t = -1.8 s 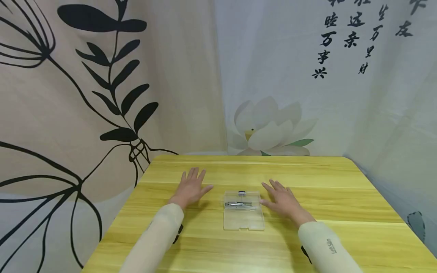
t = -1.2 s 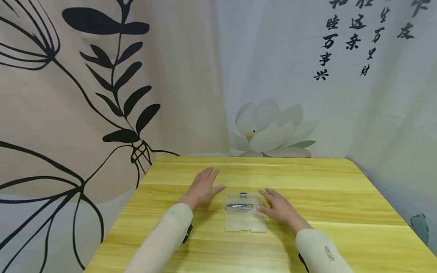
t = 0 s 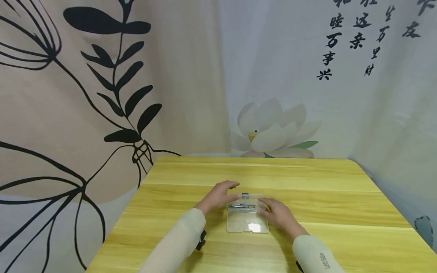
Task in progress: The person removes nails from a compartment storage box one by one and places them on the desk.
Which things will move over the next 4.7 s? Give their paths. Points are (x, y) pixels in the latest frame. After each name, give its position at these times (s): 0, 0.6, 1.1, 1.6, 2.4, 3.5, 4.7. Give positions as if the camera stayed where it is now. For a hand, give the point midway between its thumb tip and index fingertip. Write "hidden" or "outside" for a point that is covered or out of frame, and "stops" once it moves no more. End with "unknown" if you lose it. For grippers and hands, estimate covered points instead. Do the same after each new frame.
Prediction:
left hand: (236, 190) (240, 197) (241, 201) (241, 203) (241, 206) (238, 198) (198, 190)

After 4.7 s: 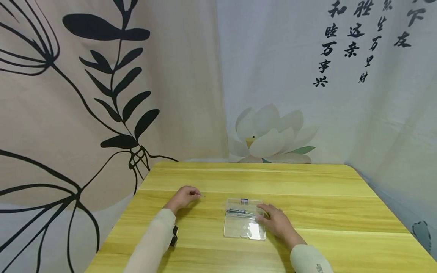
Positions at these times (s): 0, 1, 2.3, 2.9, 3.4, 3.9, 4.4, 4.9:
left hand: (196, 196) (192, 199) (219, 191) (230, 198) (234, 202) (237, 206) (237, 208) (236, 209)

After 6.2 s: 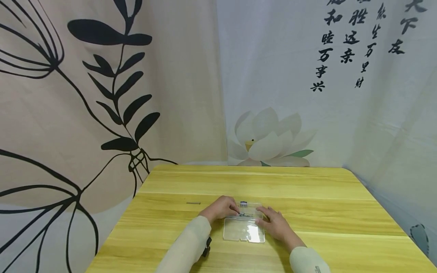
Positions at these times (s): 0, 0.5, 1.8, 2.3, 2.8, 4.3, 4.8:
thin metal nail: hidden hidden (237, 209) (236, 206) (229, 203) (195, 203) (192, 205)
left hand: (235, 215) (234, 215) (232, 207) (228, 202) (221, 200) (187, 201) (184, 204)

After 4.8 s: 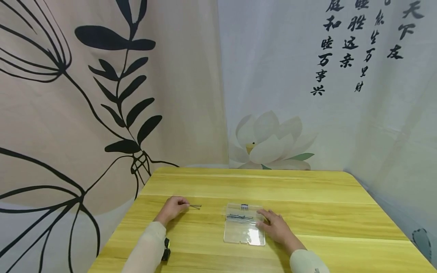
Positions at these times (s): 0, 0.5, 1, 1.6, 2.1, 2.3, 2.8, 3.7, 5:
left hand: (185, 205) (185, 207) (186, 207) (188, 201) (202, 196) (208, 197) (219, 197) (234, 205) (236, 216)

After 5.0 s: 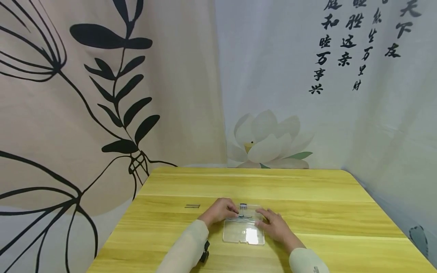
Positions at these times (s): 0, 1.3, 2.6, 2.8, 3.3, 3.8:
thin metal nail: hidden hidden (228, 202) (226, 201) (219, 202) (211, 203)
left hand: (235, 215) (234, 217) (225, 203) (222, 202) (215, 203) (207, 203)

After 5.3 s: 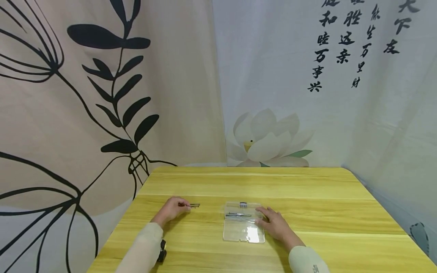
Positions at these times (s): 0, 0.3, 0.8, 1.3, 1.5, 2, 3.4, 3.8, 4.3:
left hand: (186, 208) (188, 208) (187, 210) (186, 207) (186, 206) (186, 203) (215, 198) (220, 203) (225, 206)

